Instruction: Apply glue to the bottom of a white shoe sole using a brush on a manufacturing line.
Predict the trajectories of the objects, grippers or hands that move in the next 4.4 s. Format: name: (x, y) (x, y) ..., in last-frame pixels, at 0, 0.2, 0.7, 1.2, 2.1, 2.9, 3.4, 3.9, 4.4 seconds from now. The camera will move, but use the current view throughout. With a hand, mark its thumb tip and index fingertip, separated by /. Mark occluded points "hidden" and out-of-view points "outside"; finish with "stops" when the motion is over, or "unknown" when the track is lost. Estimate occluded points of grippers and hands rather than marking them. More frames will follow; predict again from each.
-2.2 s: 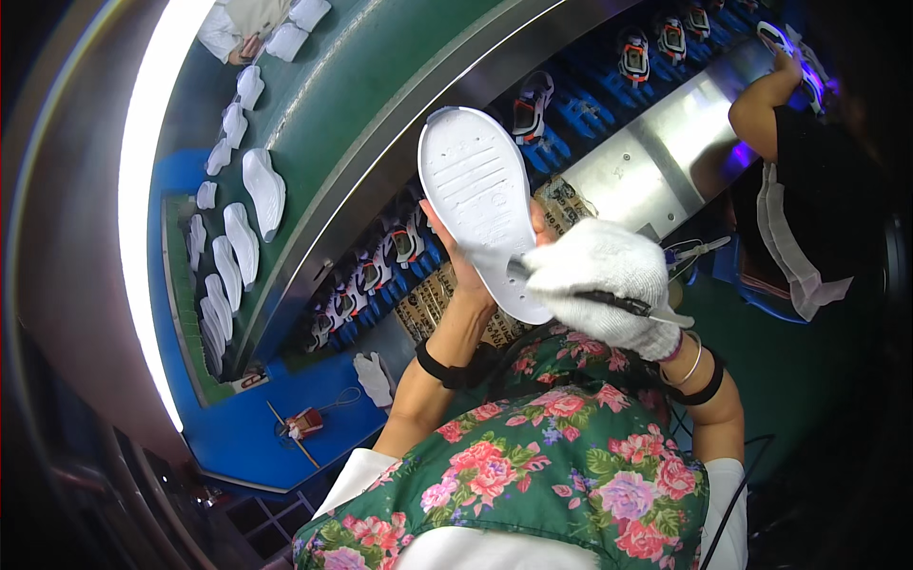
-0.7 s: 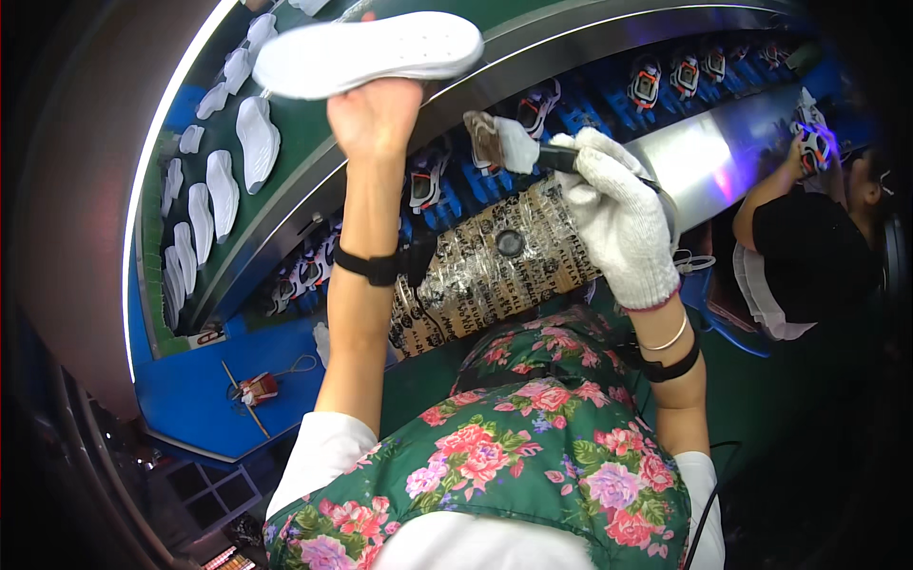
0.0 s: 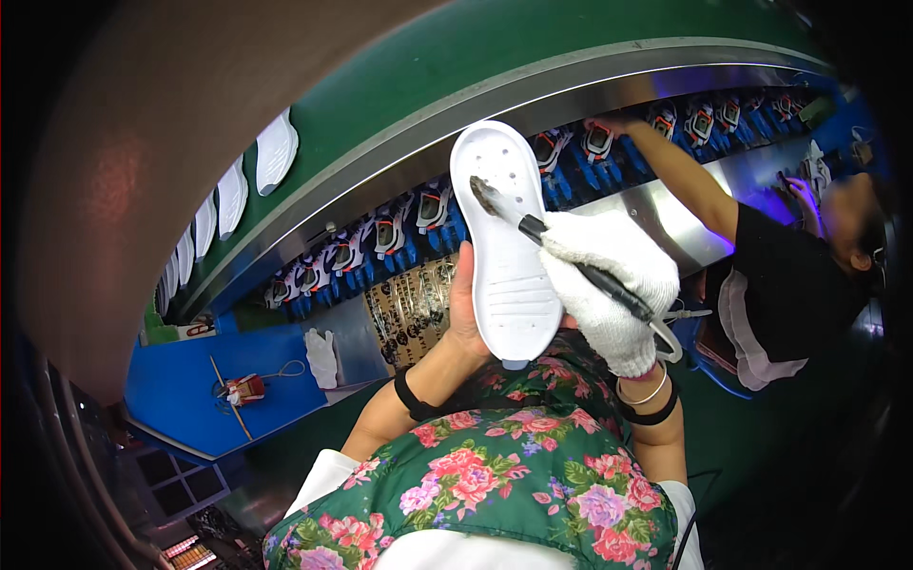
glue brush with black handle: (559, 245) (555, 238) (539, 258) (564, 289) (562, 286) (572, 324) (560, 321) (589, 203) (600, 243)
white shoe sole: (505, 242) (521, 255) (511, 243) (488, 211) (500, 193) (559, 199) (526, 181) (530, 234) hidden
left hand: (446, 245)/(538, 230) (478, 256)/(537, 242) (476, 240)/(539, 222) (436, 216)/(517, 184) (433, 195)/(529, 177) (476, 189)/(567, 203) (468, 174)/(555, 176) (479, 220)/(551, 221) (288, 133)/(345, 89)
right hand: (554, 257)/(557, 236) (549, 260)/(548, 231) (543, 290)/(532, 267) (549, 296)/(546, 278) (548, 317)/(547, 301) (562, 347)/(560, 333) (552, 336)/(550, 323) (592, 225)/(594, 210) (604, 249)/(602, 233)

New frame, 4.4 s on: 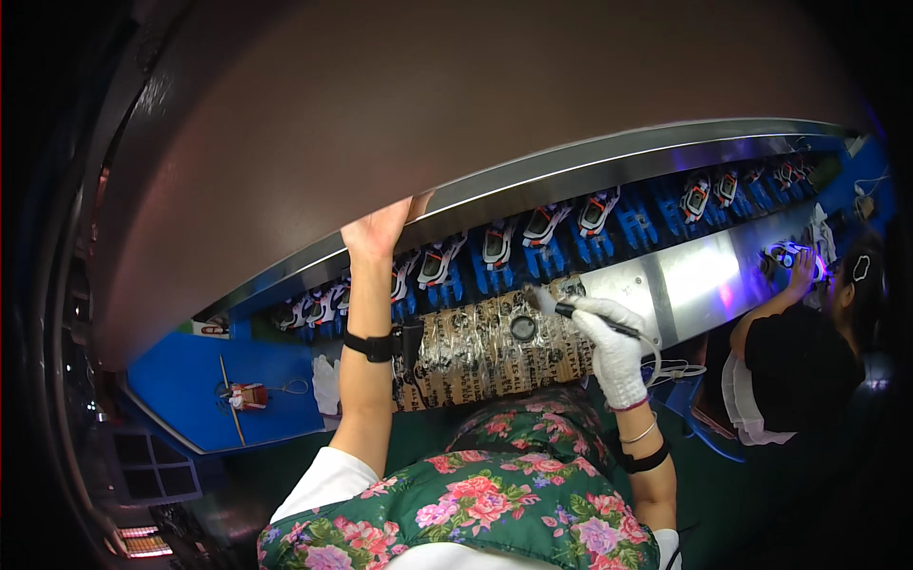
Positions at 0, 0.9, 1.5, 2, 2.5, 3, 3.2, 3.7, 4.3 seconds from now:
glue brush with black handle: (578, 313) (642, 329) (665, 315) (664, 309) (665, 308) (667, 319) (654, 312) (642, 317) (620, 293)
left hand: (330, 184)/(381, 153) (703, 86)/(687, 50) (695, 64)/(677, 52) (650, 24)/(644, 8) (653, 32)/(650, 12) (692, 45)/(682, 31) (706, 45)/(700, 30) (664, 37)/(670, 37) (654, 22)/(655, 10)
right hand: (581, 319)/(581, 305) (637, 331)/(637, 322) (663, 315)/(660, 308) (659, 310)/(656, 303) (660, 315)/(657, 307) (664, 322)/(658, 317) (654, 321)/(648, 316) (665, 309)/(669, 304) (740, 265)/(748, 248)

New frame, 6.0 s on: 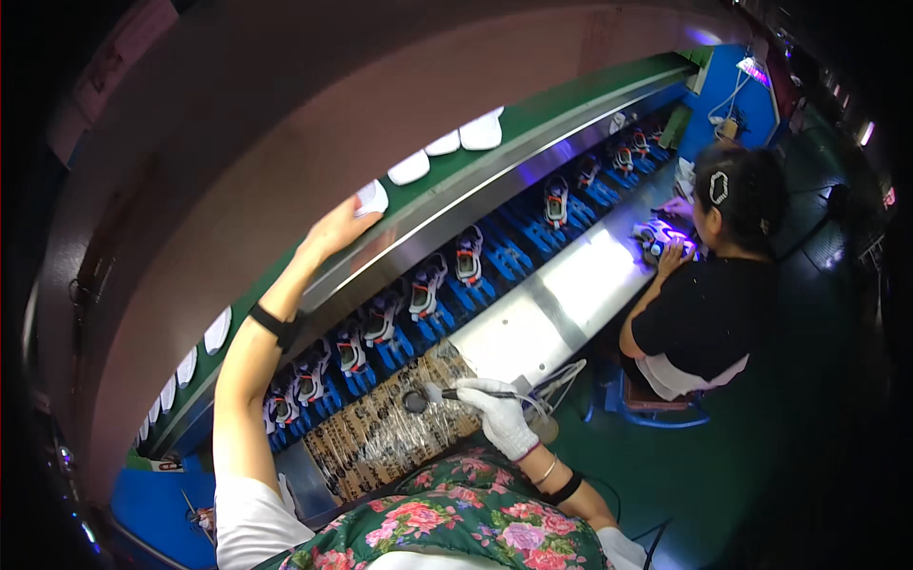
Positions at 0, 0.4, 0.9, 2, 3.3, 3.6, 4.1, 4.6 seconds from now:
glue brush with black handle: (465, 393) (426, 409) (393, 405) (316, 425) (338, 473) (340, 474) (347, 459) (368, 436)
white shoe sole: (371, 198) (288, 276) (311, 432) (356, 417) (319, 419) (310, 409) (324, 398) (351, 406)
left hand: (376, 217)/(368, 186) (235, 312)/(255, 306) (318, 454)/(331, 423) (313, 422)/(365, 393) (285, 417)/(344, 422) (276, 407)/(329, 402) (279, 387)/(342, 383) (319, 389)/(365, 387)
right hand: (463, 397)/(460, 386) (427, 408)/(421, 399) (398, 403)/(391, 391) (329, 440)/(305, 428) (351, 486)/(332, 477) (355, 488)/(334, 482) (360, 475)/(341, 466) (370, 445)/(364, 433)

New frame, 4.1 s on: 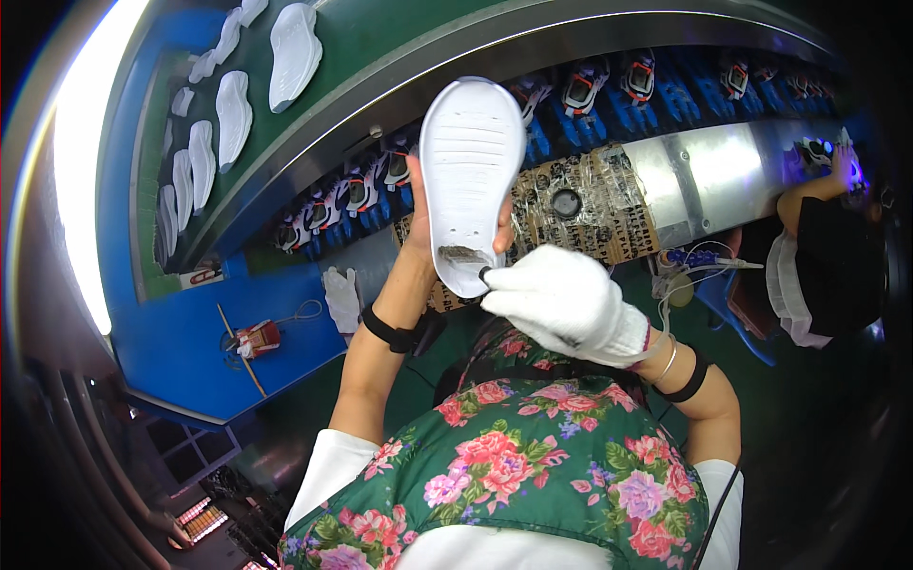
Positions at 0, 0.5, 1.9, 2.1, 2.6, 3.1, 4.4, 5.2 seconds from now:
glue brush with black handle: (506, 288) (557, 258) (598, 196) (563, 250) (553, 250) (590, 264) (604, 222) (644, 218)
white shoe sole: (469, 185) (498, 203) (536, 201) (525, 187) (499, 165) (503, 150) (543, 162) hidden
left hand: (392, 162)/(506, 168) (452, 172)/(526, 181) (481, 209)/(559, 189) (476, 191)/(560, 171) (453, 170)/(536, 142) (438, 155)/(541, 137) (478, 150)/(563, 150) (360, 21)/outside
right hand: (517, 314)/(498, 300) (555, 272)/(552, 253) (603, 225)/(600, 193) (565, 268)/(557, 251) (558, 270)/(549, 252) (571, 274)/(566, 253) (608, 231)/(607, 214) (646, 224)/(645, 206)

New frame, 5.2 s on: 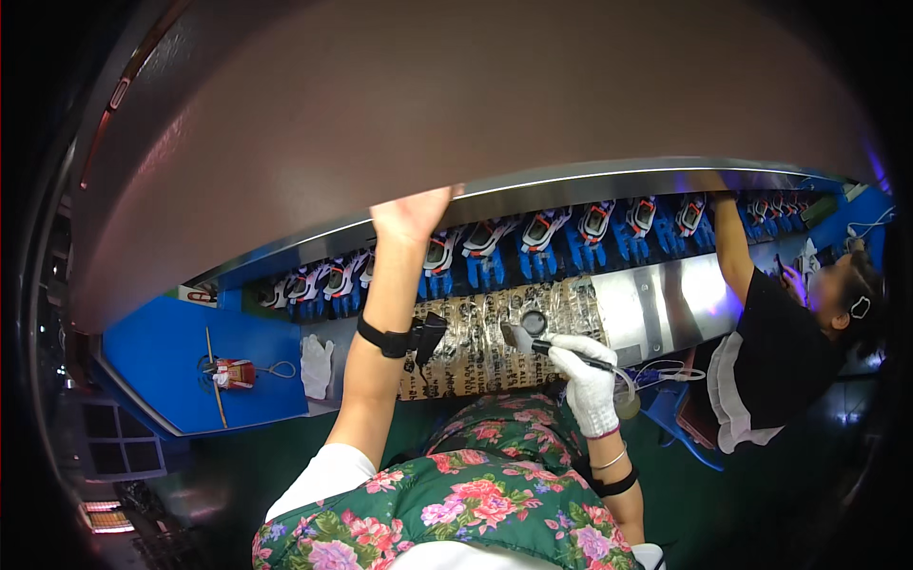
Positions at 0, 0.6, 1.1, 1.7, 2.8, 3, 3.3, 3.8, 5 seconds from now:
glue brush with black handle: (553, 351) (582, 350) (560, 338) (558, 317) (534, 347) (510, 392) (504, 400) (517, 388) (576, 346)
white shoe sole: (570, 141) (574, 141) (476, 270) (511, 334) (506, 331) (507, 320) (506, 318) (505, 311) (526, 335)
left hand: (365, 152)/(428, 130) (535, 135)/(524, 128) (464, 298)/(455, 261) (446, 303)/(531, 295) (427, 302)/(511, 297) (429, 296)/(522, 315) (429, 286)/(512, 323) (420, 276)/(495, 307) (518, 312)/(546, 309)
right hand: (555, 356)/(556, 341) (576, 353)/(576, 339) (575, 348)/(573, 325) (553, 338)/(556, 311) (528, 375)/(526, 356) (513, 400)/(509, 386) (511, 404)/(507, 394) (513, 409)/(509, 398) (576, 352)/(576, 336)

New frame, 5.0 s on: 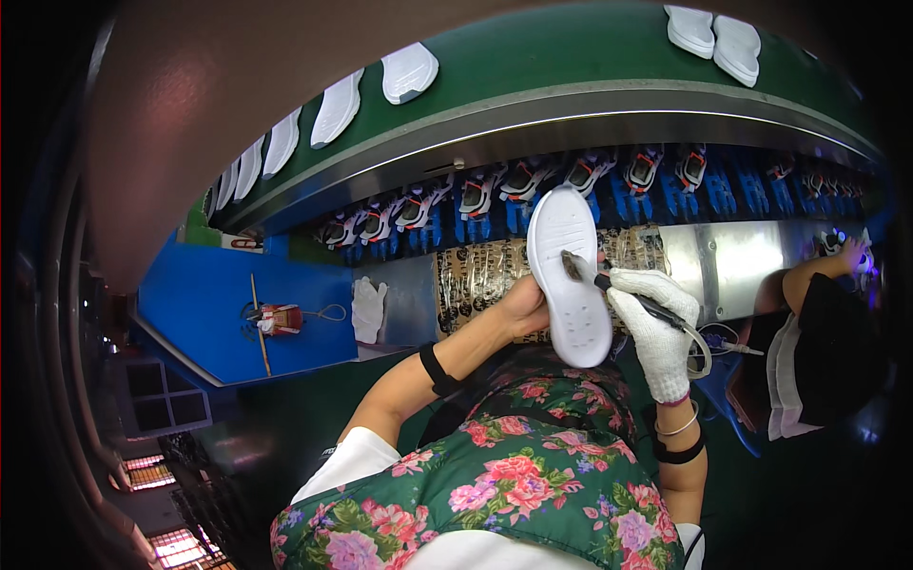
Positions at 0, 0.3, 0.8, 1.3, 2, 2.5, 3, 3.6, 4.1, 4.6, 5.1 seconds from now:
glue brush with black handle: (621, 291) (627, 307) (648, 288) (623, 297) (618, 294) (576, 348) (601, 330) (576, 373) (589, 337) (620, 295) (621, 297)
white shoe sole: (569, 275) (583, 280) (591, 264) (580, 273) (555, 231) (544, 221) (559, 219) (598, 234) (583, 218) (560, 244) hidden
left hand: (564, 254)/(593, 254) (543, 251)/(586, 253) (549, 249)/(611, 256) (538, 260)/(601, 264) (515, 221)/(602, 226) (505, 210)/(598, 221) (507, 205)/(596, 222) (547, 220)/(626, 238) (533, 204)/(610, 231) (511, 228)/(582, 232) (401, 73)/(467, 56)
right hand: (620, 298)/(621, 280) (622, 311)/(624, 297) (642, 304)/(651, 278) (614, 316)/(620, 293) (604, 314)/(610, 299) (570, 355)/(571, 342) (585, 351)/(590, 341) (576, 394)/(572, 379) (588, 343)/(591, 325) (623, 303)/(626, 286) (621, 303)/(624, 288)

